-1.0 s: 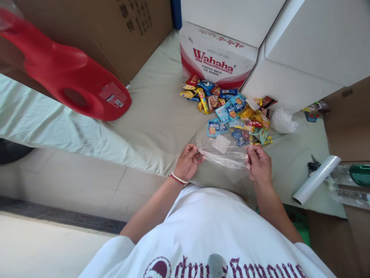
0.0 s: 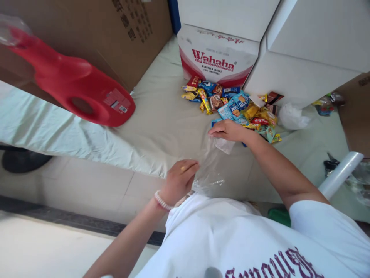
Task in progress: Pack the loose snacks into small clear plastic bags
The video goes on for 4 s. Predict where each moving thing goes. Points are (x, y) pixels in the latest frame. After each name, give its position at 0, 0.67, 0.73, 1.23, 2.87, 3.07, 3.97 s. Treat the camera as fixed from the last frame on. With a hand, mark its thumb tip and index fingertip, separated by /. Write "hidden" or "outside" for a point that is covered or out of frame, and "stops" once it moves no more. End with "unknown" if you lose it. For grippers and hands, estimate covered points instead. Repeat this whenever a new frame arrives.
clear plastic bag: (209, 164) (199, 154) (200, 157) (200, 157) (192, 153) (192, 151) (185, 155)
yellow wrapped cake: (251, 113) (259, 116) (259, 116) (266, 119) (195, 156) (195, 154) (189, 153)
left hand: (192, 173)/(199, 169) (181, 157)/(185, 153) (186, 158)/(191, 154) (183, 158)/(181, 153) (172, 165)/(175, 162) (163, 151)/(160, 148) (166, 157)/(165, 157)
right hand: (213, 135)/(210, 135) (272, 134)/(269, 133) (271, 126)/(270, 122) (260, 131)/(266, 119) (211, 142)/(214, 147) (216, 142)/(217, 142) (200, 163)/(185, 161)

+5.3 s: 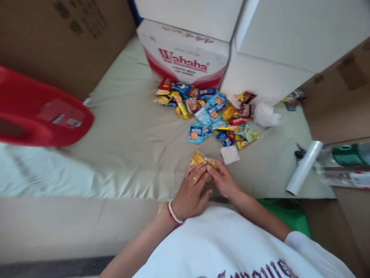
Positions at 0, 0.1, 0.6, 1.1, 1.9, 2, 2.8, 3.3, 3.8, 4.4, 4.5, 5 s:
clear plastic bag: (203, 161) (215, 162) (253, 131) (286, 105) stops
yellow wrapped cake: (203, 161) (215, 162) (255, 130) (286, 105) stops
clear plastic bag: (230, 154) (230, 154) (230, 154) (230, 154) (211, 169) (213, 170) (191, 167) (233, 169) (222, 153) (207, 154) (206, 157) (211, 163)
left hand: (209, 190)/(216, 172) (209, 191)/(217, 174) (178, 183)/(181, 178) (179, 182)/(182, 178) (202, 166)/(202, 170) (198, 165)/(197, 170) (177, 161)/(178, 167) (186, 170)/(184, 162) (206, 147)/(203, 152) (190, 147)/(183, 150) (198, 152)/(191, 155) (176, 158)/(174, 163)
right hand: (207, 168)/(205, 164) (226, 164)/(223, 160) unknown

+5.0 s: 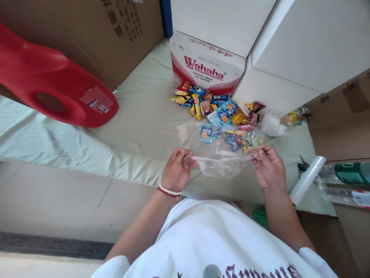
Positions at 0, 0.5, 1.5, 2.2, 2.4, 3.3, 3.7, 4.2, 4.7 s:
clear plastic bag: (222, 154) (218, 167) (212, 164) (212, 164) (212, 164) (212, 164) (200, 170) (206, 170) (200, 161)
mint green snack packet: (253, 139) (253, 139) (251, 140) (207, 162) (210, 161) stops
blue cracker packet: (228, 127) (228, 127) (228, 127) (228, 127) (228, 127) (202, 162) (199, 161) stops
left hand: (189, 149)/(184, 154) (200, 171)/(201, 167) (188, 189)/(194, 163) (187, 188)/(194, 163) (182, 191)/(188, 165) (175, 173)/(178, 160) (170, 190)/(186, 186) (193, 185)/(212, 180) (180, 169)/(182, 163)
right hand: (257, 150)/(257, 150) (237, 151)/(237, 152) (253, 150)/(253, 141) (210, 174)/(205, 163) (226, 147)/(223, 140) (206, 161)/(209, 157) (224, 195)/(211, 185) (228, 183)/(218, 186) (221, 160)/(221, 160)

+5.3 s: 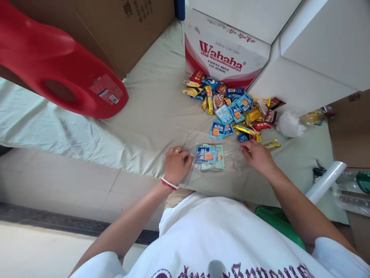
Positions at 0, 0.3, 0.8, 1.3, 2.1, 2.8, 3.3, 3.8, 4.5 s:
clear plastic bag: (214, 158) (211, 157) (205, 163) (203, 167) (198, 167) (193, 173) (207, 169) (220, 166) (205, 165)
mint green snack packet: (217, 158) (217, 158) (212, 168) (209, 171) (208, 162) (204, 164) (208, 164) (208, 159) (205, 165)
blue cracker packet: (206, 154) (206, 155) (202, 160) (199, 165) (195, 167) (192, 173) (204, 174) (204, 171) (205, 167)
left hand: (191, 155)/(188, 161) (198, 155)/(194, 146) (193, 150)/(194, 140) (196, 155)/(196, 131) (183, 163)/(178, 168) (171, 175)/(170, 178) (203, 167)/(207, 164) (214, 168)/(218, 155) (193, 161)/(194, 159)
right hand: (240, 149)/(237, 149) (209, 139)/(209, 138) (209, 164)/(201, 163) (204, 167)/(196, 161) (209, 178)/(197, 177) (208, 170)/(201, 171) (207, 173)/(200, 175) (227, 161)/(229, 152) (211, 161)/(208, 162)

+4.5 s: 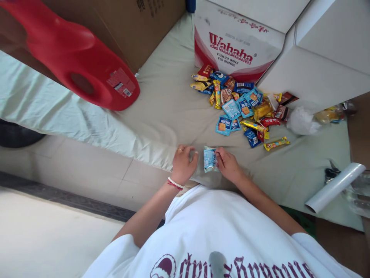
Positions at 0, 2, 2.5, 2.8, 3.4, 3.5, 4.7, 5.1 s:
clear plastic bag: (210, 159) (337, 116) stops
mint green snack packet: (210, 159) (337, 116) stops
clear plastic bag: hidden (300, 121) (241, 152) (231, 156) (218, 149) (219, 148) (218, 160) (222, 164)
left hand: (199, 153)/(200, 152) (193, 163)/(197, 158) (224, 155)/(225, 158) (231, 155)/(230, 159) (212, 156)/(208, 156) (212, 154)/(209, 156) (218, 157)/(215, 158) (221, 158)/(221, 164)
right hand: (216, 155)/(213, 156) (308, 119)/(311, 121) (251, 155)/(252, 159) (240, 159)/(239, 162) (244, 148)/(242, 151) (242, 151)/(241, 151) (217, 162)/(218, 163) (230, 153)/(228, 156)

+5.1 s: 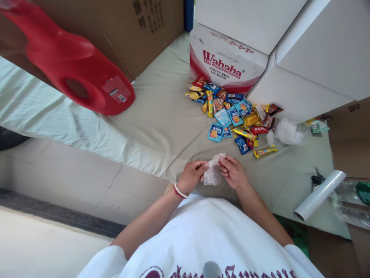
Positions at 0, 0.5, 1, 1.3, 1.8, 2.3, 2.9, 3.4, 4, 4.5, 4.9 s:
clear plastic bag: (213, 170) (213, 162) (215, 163) (215, 160) (232, 169) (236, 167) (236, 167) (212, 165) (215, 168) (215, 168) (210, 168)
yellow wrapped cake with barcode: (251, 120) (251, 120) (251, 120) (251, 120) (251, 120) (251, 120) (251, 120) (251, 120) (248, 121) (212, 157) (217, 160)
left hand: (211, 163)/(211, 170) (212, 155)/(210, 164) (213, 143)/(212, 149) (214, 152)/(208, 150) (226, 148)/(217, 158) (213, 158)/(206, 159) (224, 140)/(222, 150) unknown
right hand: (220, 158)/(219, 162) (219, 170)/(218, 169) (236, 162)/(234, 161) (232, 157)/(230, 161) (257, 157)/(256, 162) (247, 187)/(248, 188) (241, 167)/(239, 170) (243, 165)/(243, 168) (252, 120)/(250, 115) (213, 162)/(214, 155) (230, 196)/(226, 193)

